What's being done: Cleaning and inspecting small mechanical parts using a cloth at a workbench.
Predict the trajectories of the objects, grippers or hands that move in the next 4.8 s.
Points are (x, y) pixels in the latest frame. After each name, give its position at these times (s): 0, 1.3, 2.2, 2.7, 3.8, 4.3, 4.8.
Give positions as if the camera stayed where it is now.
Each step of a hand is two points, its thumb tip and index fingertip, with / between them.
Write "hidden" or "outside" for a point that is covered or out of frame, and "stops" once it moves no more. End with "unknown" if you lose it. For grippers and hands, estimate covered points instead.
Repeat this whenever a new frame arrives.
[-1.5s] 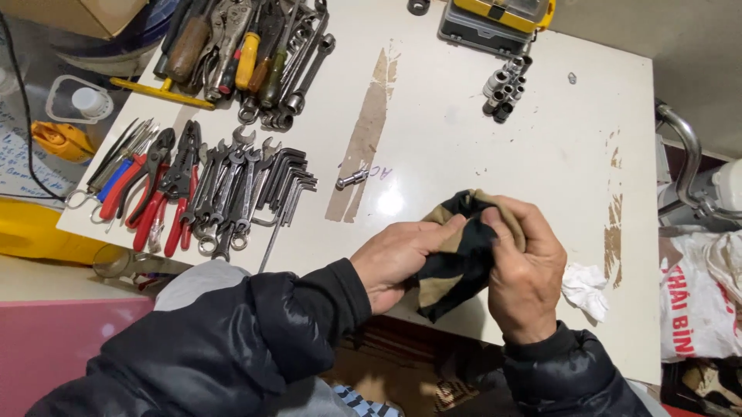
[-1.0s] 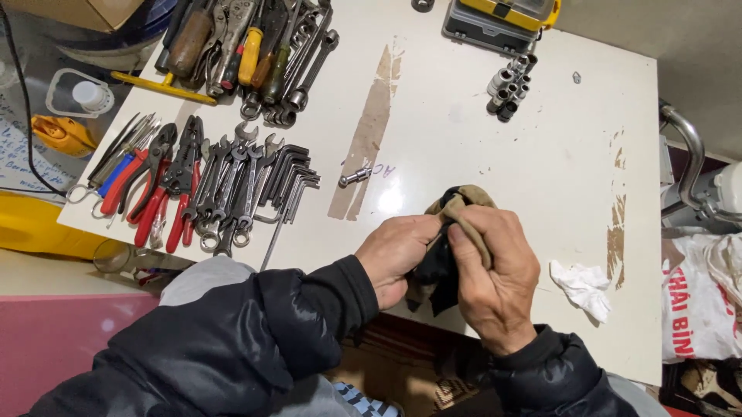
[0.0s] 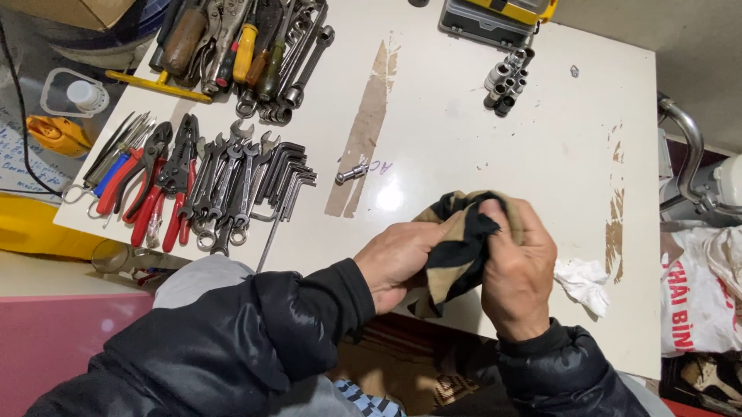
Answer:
tan and black striped cloth: (461, 247) (442, 245) (448, 236) (444, 242) (482, 236) (428, 282) (483, 222)
left hand: (465, 216)/(466, 241) (436, 218)/(442, 235) (448, 206)/(455, 218) (451, 201)/(458, 219) (452, 204)/(453, 224) (448, 192)/(450, 213) (438, 200)/(441, 217)
right hand: (489, 208)/(476, 199) (444, 227)/(445, 201) (454, 218)/(451, 197) (448, 221)/(446, 198) (519, 194)/(502, 196) (433, 277)/(441, 250) (487, 250)/(487, 180)

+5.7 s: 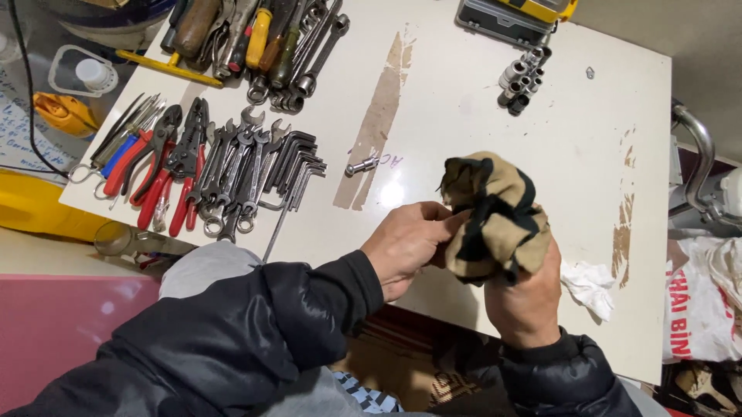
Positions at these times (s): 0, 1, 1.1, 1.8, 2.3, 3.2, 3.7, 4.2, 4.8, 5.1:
tan and black striped cloth: (492, 217) (493, 214) (508, 212) (506, 211) (522, 215) (504, 244) (539, 216) (498, 239) (506, 244) (498, 246)
small metal ring part: hidden hidden (470, 223) (474, 214) (477, 208) hidden hidden (470, 214) (473, 218) (463, 225)
left hand: (473, 211)/(464, 219) (458, 213)/(465, 218) (454, 218)/(464, 220) (468, 222)/(469, 214) (468, 222)/(467, 206) (471, 221)/(473, 218) (487, 226)/(482, 221) (469, 223)/(471, 210) (472, 231)/(473, 215) (471, 231)/(471, 220)
right hand: (494, 225)/(484, 220) (487, 219)/(496, 237) (493, 220)/(508, 235) (492, 210)/(494, 229) (498, 219)/(509, 231) (482, 237)/(485, 216) (523, 213)/(526, 200) (492, 221)/(479, 209) (505, 208)/(483, 209) (488, 217)/(474, 199)

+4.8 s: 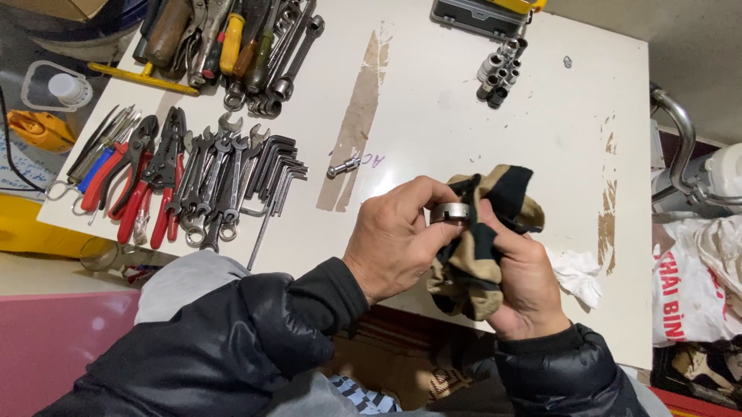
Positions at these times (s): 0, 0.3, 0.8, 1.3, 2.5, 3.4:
tan and black striped cloth: (485, 237) (477, 240) (473, 251) (476, 254) (494, 242) (478, 245)
small metal ring part: (450, 213) (441, 221) (439, 227) (438, 232) (453, 213) hidden
left hand: (450, 226)/(450, 211) (449, 226)/(448, 216) (433, 232)/(448, 225) (438, 236)/(451, 223) (464, 232)/(461, 200) (445, 212)/(458, 208)
right hand: (482, 202)/(460, 204) (465, 212)/(452, 195) (455, 214)/(457, 221) (454, 218)/(452, 214) (474, 205)/(475, 219) (468, 222)/(485, 199)

